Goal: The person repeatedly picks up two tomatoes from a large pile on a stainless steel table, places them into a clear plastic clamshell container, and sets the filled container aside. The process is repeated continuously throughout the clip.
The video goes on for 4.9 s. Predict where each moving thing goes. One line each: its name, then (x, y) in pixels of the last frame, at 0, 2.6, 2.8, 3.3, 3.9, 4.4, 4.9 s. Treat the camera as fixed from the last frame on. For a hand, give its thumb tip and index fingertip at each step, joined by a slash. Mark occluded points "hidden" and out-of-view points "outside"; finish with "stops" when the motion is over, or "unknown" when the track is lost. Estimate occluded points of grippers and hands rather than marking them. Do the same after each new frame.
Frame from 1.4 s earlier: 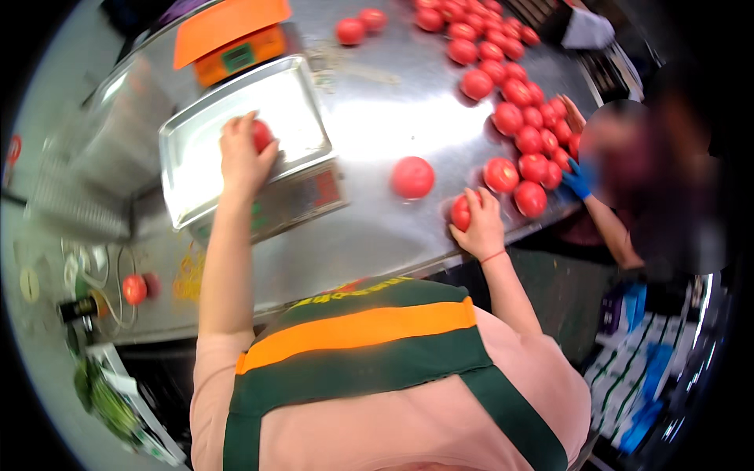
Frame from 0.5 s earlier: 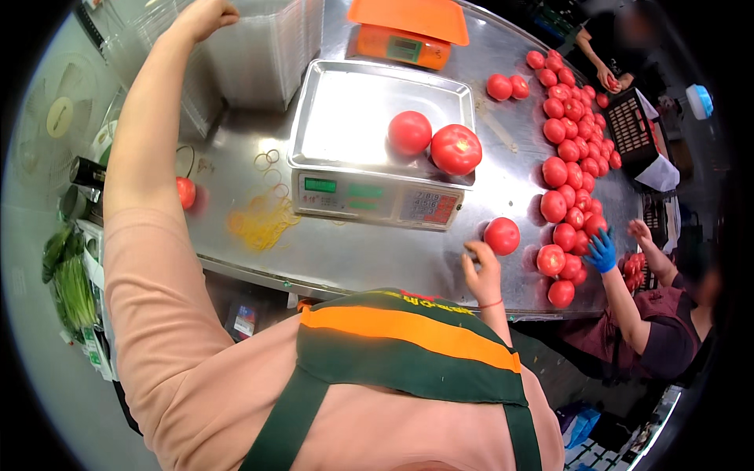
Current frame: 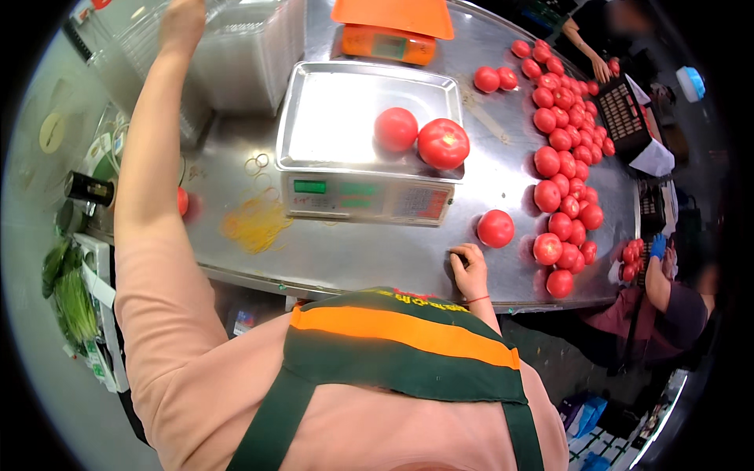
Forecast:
red tomato: (396, 130) (396, 130) (376, 250) (350, 232) (214, 263) (283, 226) (264, 233)
large red tomato: (443, 144) (443, 144) (422, 257) (399, 246) (242, 302) (289, 290) (282, 294)
clear plastic clamshell container: hidden (392, 258) (393, 263) (382, 242) (243, 281) (299, 259) (289, 263)
yellow rubber band: hidden hidden hidden hidden hidden (305, 246) (271, 266)
left hand: outside (340, 201)/(358, 191) (362, 262)/(350, 231) (336, 270)/(326, 240) (201, 287)/(224, 253) (241, 257)/(273, 236) (226, 265)/(271, 233)
right hand: (453, 257)/(454, 254) (434, 279)/(450, 249) (443, 287)/(441, 267) (412, 295)/(411, 273) (302, 221)/(305, 221) (286, 237)/(279, 231) (275, 184)/(267, 186)

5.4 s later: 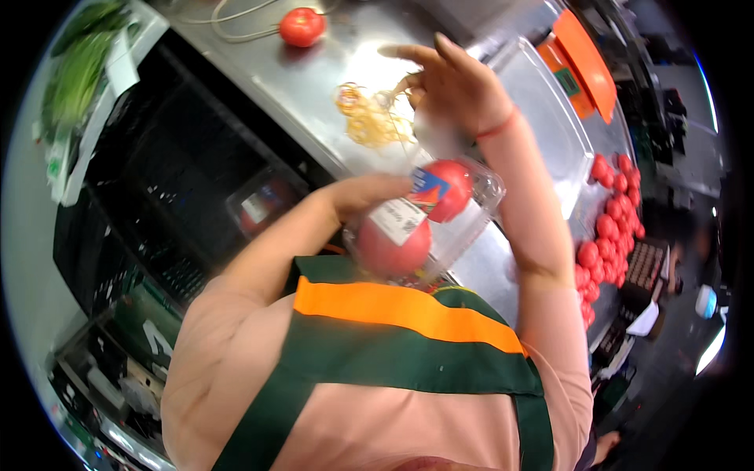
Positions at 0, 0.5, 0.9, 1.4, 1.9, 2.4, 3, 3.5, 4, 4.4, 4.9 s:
red tomato: (444, 190) (203, 165) (241, 249) hidden hidden hidden hidden hidden hidden hidden hidden
large red tomato: (392, 241) (210, 216) (223, 271) hidden hidden hidden hidden hidden hidden hidden hidden
clear plastic clamshell container: (418, 220) (209, 192) (231, 257) hidden hidden hidden hidden hidden hidden hidden hidden
red tomato: hidden hidden hidden (557, 301) (547, 268) (536, 134) (535, 138) (535, 138) (535, 138) (535, 138) (534, 117)
red tomato: hidden hidden hidden hidden (586, 287) (573, 258) (560, 177) (560, 177) (560, 177) (560, 177) (585, 184)
clear plastic clamshell container: hidden hidden hidden hidden hidden hidden hidden hidden outside (486, 210) (505, 248)
yellow rubber band: (422, 215) (215, 197) hidden hidden hidden hidden hidden hidden hidden hidden hidden
left hand: (405, 182)/(425, 190) (185, 200)/(200, 179) (210, 207)/(203, 200) (194, 77)/(179, 74) (554, 249)/(546, 249) (534, 138)/(541, 118) outside outside outside (469, 240)/(490, 239) (551, 126)/(549, 108)
right hand: (461, 71)/(405, 79) (491, 208)/(459, 183) (453, 212)/(439, 200) (548, 286)/(560, 287) (550, 272)/(562, 260) (567, 252)/(579, 256) (533, 228)/(540, 217) (476, 241)/(472, 236) (479, 240)/(473, 234) (575, 198)/(579, 191) (589, 182)/(580, 165)

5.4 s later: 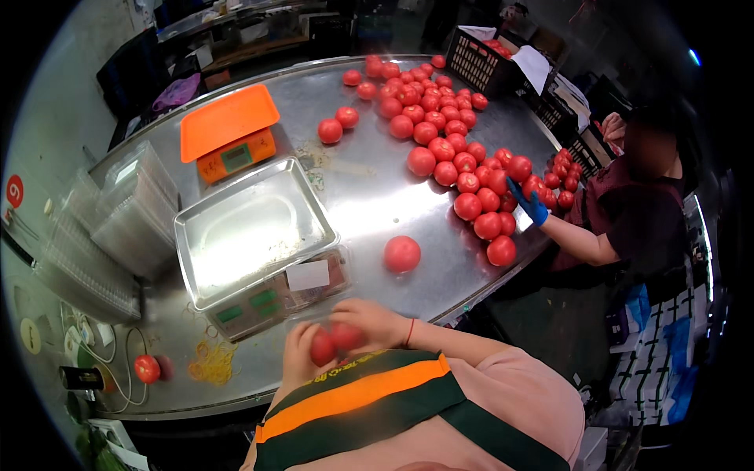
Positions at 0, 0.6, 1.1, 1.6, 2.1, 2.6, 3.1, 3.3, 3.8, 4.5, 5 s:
red tomato: (322, 347) (317, 339) (310, 342) hidden hidden hidden (300, 329) (300, 329) (290, 331) (257, 332) (179, 389)
red tomato: (349, 336) (347, 326) (340, 332) (333, 338) (335, 333) (320, 336) (330, 334) (334, 333) (326, 337) (300, 341) (219, 404)
clear plastic clamshell container: (330, 330) (330, 330) (330, 330) (330, 330) (330, 330) (330, 330) (330, 330) (325, 329) (311, 333) (282, 345) (197, 395)
left hand: (335, 360)/(318, 327) (324, 347)/(304, 319) (318, 350)/(306, 323) (319, 347)/(313, 322) (327, 334)/(315, 313) (308, 337)/(307, 321) (279, 325)/(265, 306) (238, 304)/(255, 295) (273, 356)/(267, 341) (258, 371)/(250, 352) (199, 416)/(195, 381)
right hand: (353, 351)/(333, 317) (363, 345)/(348, 316) (336, 349)/(326, 330) (334, 349)/(319, 328) (343, 341)/(319, 314) (325, 355)/(319, 326) (322, 339)/(320, 320) (348, 320)/(347, 309) (350, 351)/(346, 338) (328, 365)/(325, 351) (255, 362)/(252, 356)

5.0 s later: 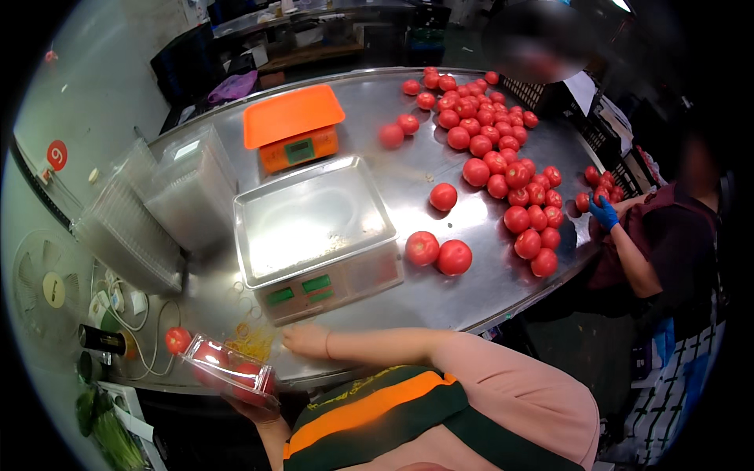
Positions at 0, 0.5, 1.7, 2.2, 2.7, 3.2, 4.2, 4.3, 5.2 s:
red tomato: (212, 363) (231, 363) (228, 408) hidden hidden hidden hidden hidden (253, 432)
red tomato: (251, 383) (270, 392) (255, 431) hidden hidden hidden hidden hidden hidden
clear plastic clamshell container: (230, 371) (251, 378) (246, 421) (252, 434) stops
large red tomato: hidden hidden hidden hidden (495, 162) (439, 192) (308, 235) stops
red tomato: (422, 248) (422, 248) (422, 248) (422, 248) (422, 248) (422, 248) (421, 214) (407, 206) (373, 209)
yellow rubber band: hidden (268, 337) (246, 422) hidden hidden hidden hidden hidden hidden
left hand: (226, 393)/(229, 359) (235, 386)/(256, 365) (238, 436)/(239, 425) (218, 426)/(210, 430) (264, 303)/(256, 286) (403, 239)/(403, 229) (282, 243)/(262, 218) (236, 230)/(220, 210) (145, 176)/(144, 172)
right hand: (293, 348)/(291, 342) (281, 341)/(279, 339) (350, 359)/(326, 346) (383, 316)/(373, 304) (473, 180)/(478, 166) (454, 182)/(448, 174) (414, 232)/(420, 193) (403, 225)/(407, 182) (443, 250)/(439, 242)

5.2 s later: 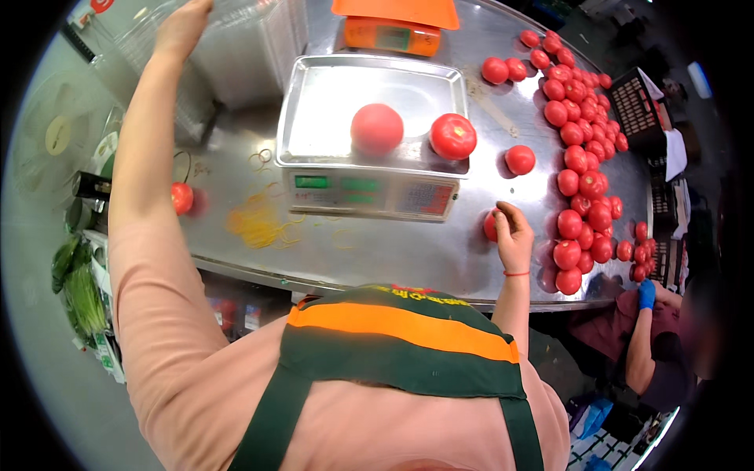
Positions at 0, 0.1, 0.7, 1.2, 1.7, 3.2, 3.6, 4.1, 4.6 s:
large red tomato: (377, 130) (377, 130) (380, 127) (358, 158) (379, 251) (247, 234) (307, 228) (259, 256) (225, 338)
red tomato: (452, 137) (452, 137) (445, 130) (494, 185) hidden (279, 279) (315, 287) (288, 295) (225, 360)
clear plastic clamshell container: hidden (216, 12) (408, 252) (408, 252) (408, 252) (262, 260) (305, 265) (268, 279) (226, 349)
yellow rubber band: hidden hidden hidden hidden hidden hidden (333, 236) (271, 273) hidden
left hand: (204, 11)/(205, 6) (203, 14)/(206, 4) (398, 166)/(403, 140) (328, 131)/(376, 131) (376, 274)/(389, 235) (231, 262)/(269, 227) (270, 255)/(310, 237) (241, 286)/(276, 264) (217, 344)/(210, 335)
right hand: (498, 215)/(499, 206) (497, 211)/(497, 201) (438, 143)/(455, 106) (522, 183)/(499, 158) (409, 274)/(400, 227) (354, 245)/(356, 241) (330, 203)/(320, 189) (324, 312)/(300, 284) (333, 285)/(327, 279)

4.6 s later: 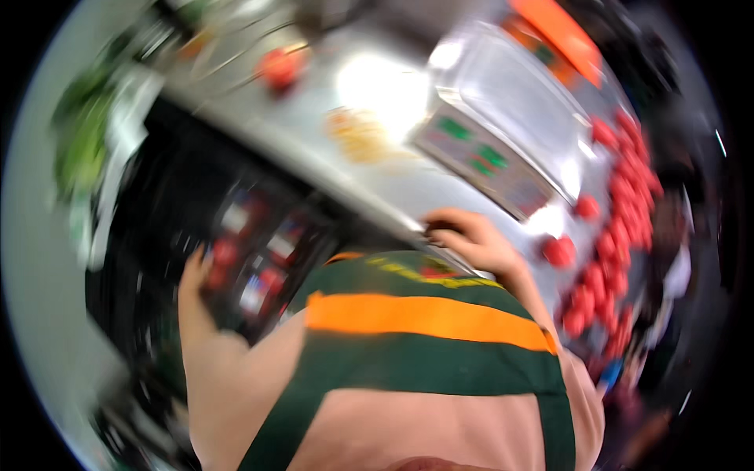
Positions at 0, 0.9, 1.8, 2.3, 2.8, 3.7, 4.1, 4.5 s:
large red tomato: hidden hidden (618, 221) (598, 212) (546, 121) stops
small red tomato: (587, 208) (587, 208) (587, 208) (587, 208) (590, 184) (562, 158) (562, 158) (558, 153)
clear plastic clamshell container: hidden hidden hidden hidden hidden hidden outside (515, 210)
left hand: (215, 255)/(208, 243) (436, 128)/(442, 96) (503, 259)/(516, 252) (582, 165)/(569, 172) (531, 126)/(530, 102) outside outside (498, 252)/(518, 246)
right hand: (438, 236)/(426, 226) (617, 243)/(630, 244) (605, 213)/(616, 211) (587, 206)/(592, 181) (580, 187)/(600, 174) (561, 243)/(561, 234) (556, 233)/(556, 225) (575, 161)/(584, 146)

